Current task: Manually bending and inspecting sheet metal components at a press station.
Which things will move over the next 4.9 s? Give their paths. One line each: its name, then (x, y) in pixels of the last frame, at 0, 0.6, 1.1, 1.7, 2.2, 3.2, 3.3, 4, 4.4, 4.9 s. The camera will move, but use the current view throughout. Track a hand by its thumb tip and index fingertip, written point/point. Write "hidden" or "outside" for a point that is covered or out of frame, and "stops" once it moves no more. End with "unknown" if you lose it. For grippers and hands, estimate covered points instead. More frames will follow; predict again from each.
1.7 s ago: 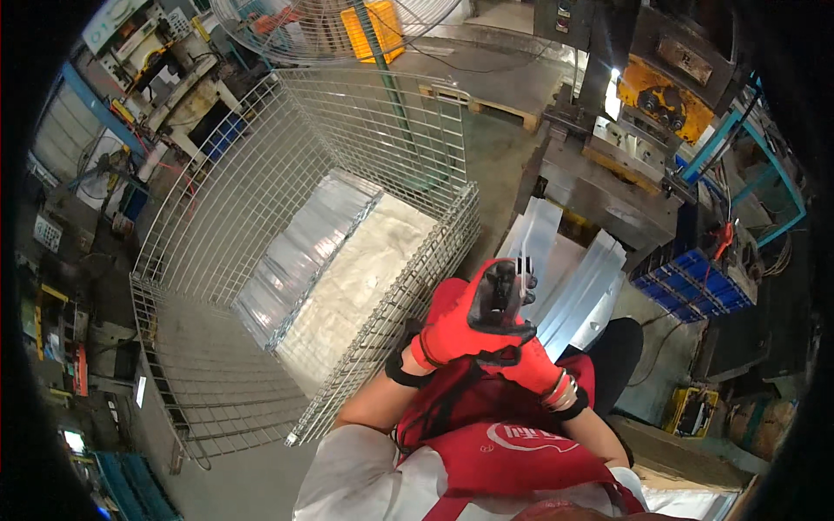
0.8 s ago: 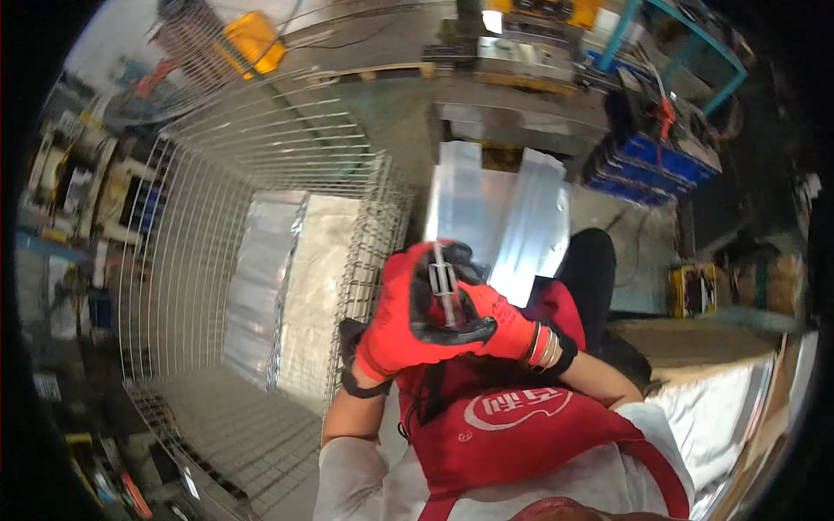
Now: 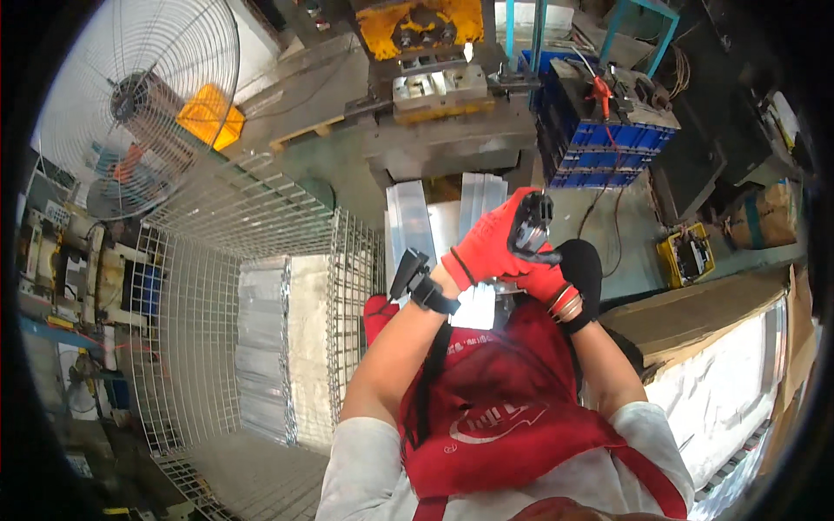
ribbed silver metal strip: (529, 227) (540, 220) (460, 209) (243, 377) (191, 356) (327, 349) (329, 349) (370, 337) (391, 305) (381, 301)
ribbed silver metal strip: (537, 229) (541, 227) (474, 211) (308, 332) (284, 309) (343, 324) (344, 325) (409, 318) (418, 293) (454, 277)
left hand: (546, 263)/(540, 196) (543, 267)/(542, 204) (500, 258)/(492, 193) (369, 353)/(362, 259) (317, 307)/(320, 232) (246, 309)/(252, 277) (246, 309)/(252, 278) (374, 272)/(401, 255) (446, 310)/(451, 303) (432, 302)/(433, 310)
right hand: (504, 274)/(507, 242) (498, 276)/(506, 249) (503, 298)/(509, 244) (480, 323)/(488, 287) (459, 345)/(458, 264) (480, 382)/(480, 304) (480, 382)/(482, 304) (471, 339)/(466, 325) (465, 333)/(470, 309) (499, 313)/(502, 291)

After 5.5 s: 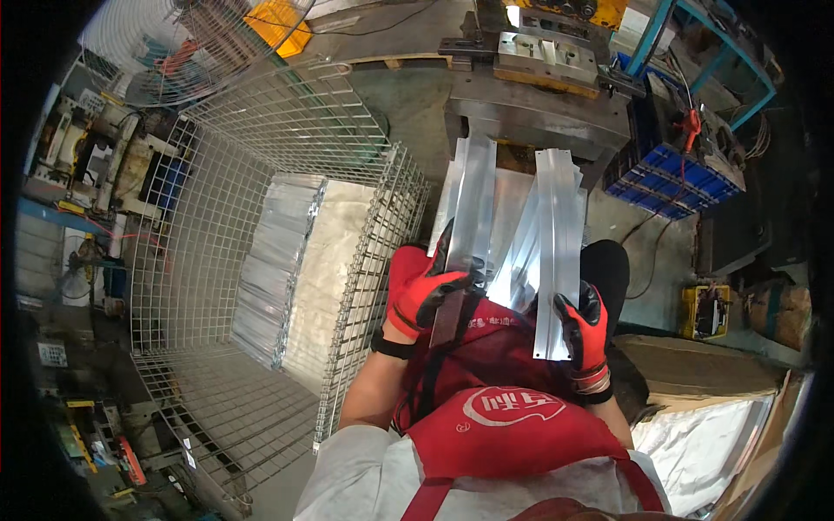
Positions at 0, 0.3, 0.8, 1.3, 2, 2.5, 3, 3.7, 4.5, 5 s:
ribbed silver metal strip: (467, 241) (488, 207) (488, 202) (488, 202) hidden hidden hidden hidden hidden hidden
ribbed silver metal strip: (558, 254) (573, 253) (587, 256) (518, 265) (477, 220) (478, 215) (478, 215) (478, 215) hidden hidden
flat silver metal strip: hidden hidden hidden hidden hidden (537, 230) (539, 229) (562, 228) (552, 148) (547, 133)
left hand: (458, 279)/(464, 258) (485, 238)/(461, 196) (493, 226)/(464, 191) (501, 283)/(513, 266) (501, 239)/(468, 233) (501, 235)/(474, 216) (480, 229)/(457, 212) (536, 331)/(532, 272) (539, 225)/(545, 213) (538, 189)/(541, 183)
right hand: (563, 301)/(570, 284) (571, 299)/(578, 283) (576, 304)/(583, 288) (552, 311)/(540, 296) (550, 298)/(544, 284) (553, 272)/(570, 251) (531, 264)/(562, 242) (550, 259)/(568, 256) (558, 167)/(549, 160) (552, 161)/(545, 149)

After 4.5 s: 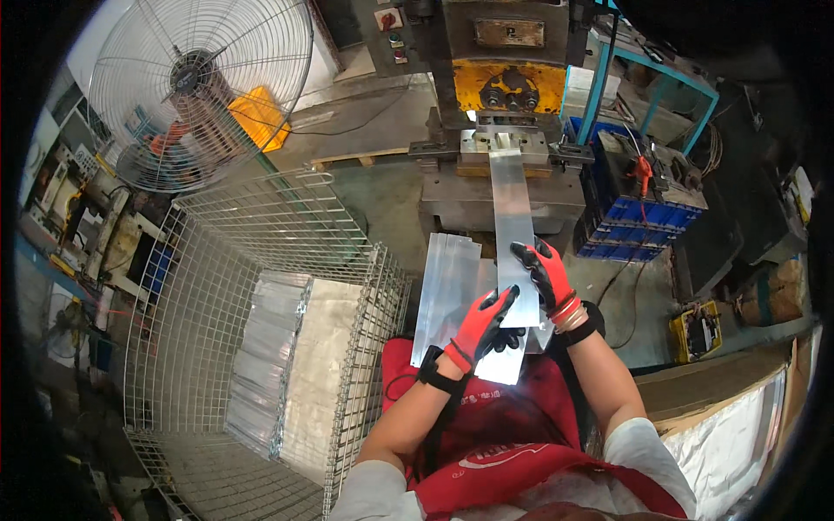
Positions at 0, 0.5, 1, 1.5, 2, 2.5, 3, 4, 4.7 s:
flat silver metal strip: (515, 234) (510, 221) (512, 214) (508, 215) (512, 213) (520, 311) (513, 254) (383, 265) (385, 253)
orange air blow gun: (642, 172) (642, 172) (642, 172) (642, 172) (642, 172) (642, 172) (642, 172) (637, 170) (661, 163)
left hand: (512, 304)/(516, 292) (508, 272)/(511, 266) (506, 249)/(513, 261) (506, 252)/(513, 260) (506, 253)/(510, 261) (455, 357)/(456, 344) (490, 340)/(496, 317) (416, 345)/(423, 340) (418, 323)/(428, 320)
right hand: (522, 250)/(514, 245) (517, 244)/(510, 234) (525, 237)/(513, 235) (522, 240)/(512, 245) (520, 246)/(512, 238) (540, 322)/(525, 291) (530, 255)/(528, 253) (627, 186)/(641, 174) (649, 185)/(650, 178)

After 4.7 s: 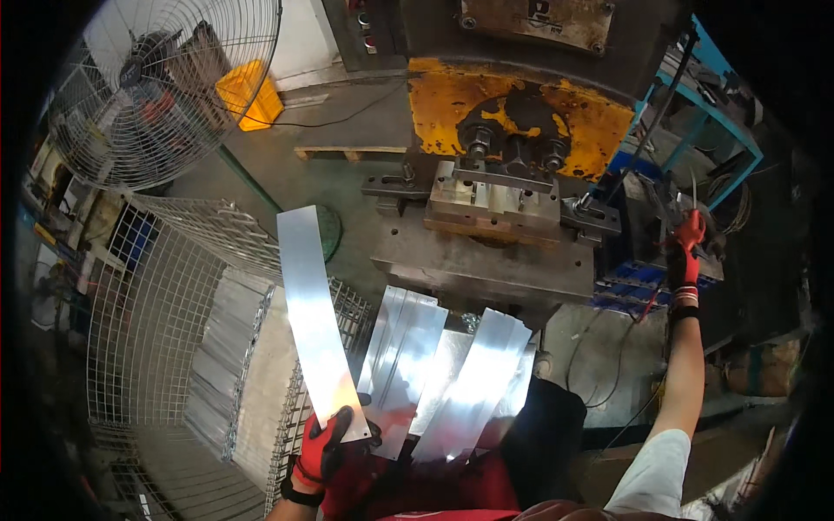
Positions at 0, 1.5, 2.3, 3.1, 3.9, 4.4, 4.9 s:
flat silver metal strip: (314, 326) (312, 373) (322, 373) (326, 332) (325, 355) (285, 369) hidden
orange air blow gun: (692, 227) (532, 262) (580, 320) (670, 238) (564, 318) stops
left hand: (346, 415)/(362, 408) (344, 457)/(348, 440) (350, 463)/(351, 445) (352, 433)/(344, 409) (355, 449)/(354, 430) (313, 453)/(328, 444) (264, 400)/(264, 384)
right hand: (672, 249)/(675, 240) (515, 304)/(551, 288) (569, 366)/(596, 346) (659, 237)/(670, 224) (603, 338)/(610, 332) (630, 359)/(635, 357) (601, 353)/(603, 350)

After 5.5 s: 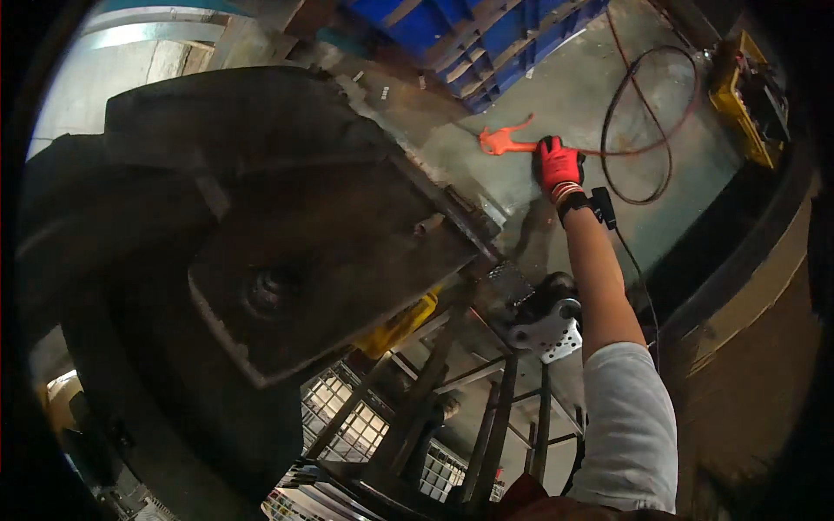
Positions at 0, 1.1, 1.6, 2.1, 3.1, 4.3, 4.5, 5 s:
orange air blow gun: (502, 142) hidden outside hidden hidden hidden hidden hidden
left hand: outside/(324, 514) (377, 512)/(370, 503) outside outside/(340, 518) outside outside outside outside

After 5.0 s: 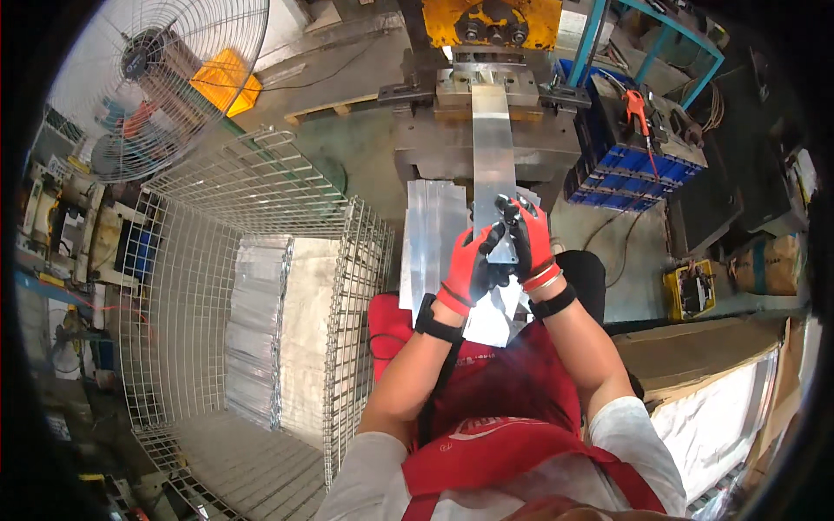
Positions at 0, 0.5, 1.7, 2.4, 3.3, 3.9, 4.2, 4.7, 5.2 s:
flat silver metal strip: (494, 169) (497, 173) (491, 163) (498, 162) (495, 163) (497, 162) (511, 184) (500, 265) (442, 250)
left hand: (514, 270)/(505, 224) (516, 275)/(507, 234) (495, 215)/(504, 225) (494, 206)/(511, 217) (490, 202)/(506, 214) (496, 204)/(508, 210) (499, 244)/(513, 258) (484, 358)/(495, 330) (464, 317)/(424, 293)
right hand: (504, 203)/(497, 207) (509, 206)/(506, 217) (500, 174)/(506, 191) (506, 168)/(508, 183) (506, 174)/(509, 191) (509, 171)/(508, 187) (529, 209)/(517, 204) (516, 286)/(496, 268) (529, 275)/(524, 257)

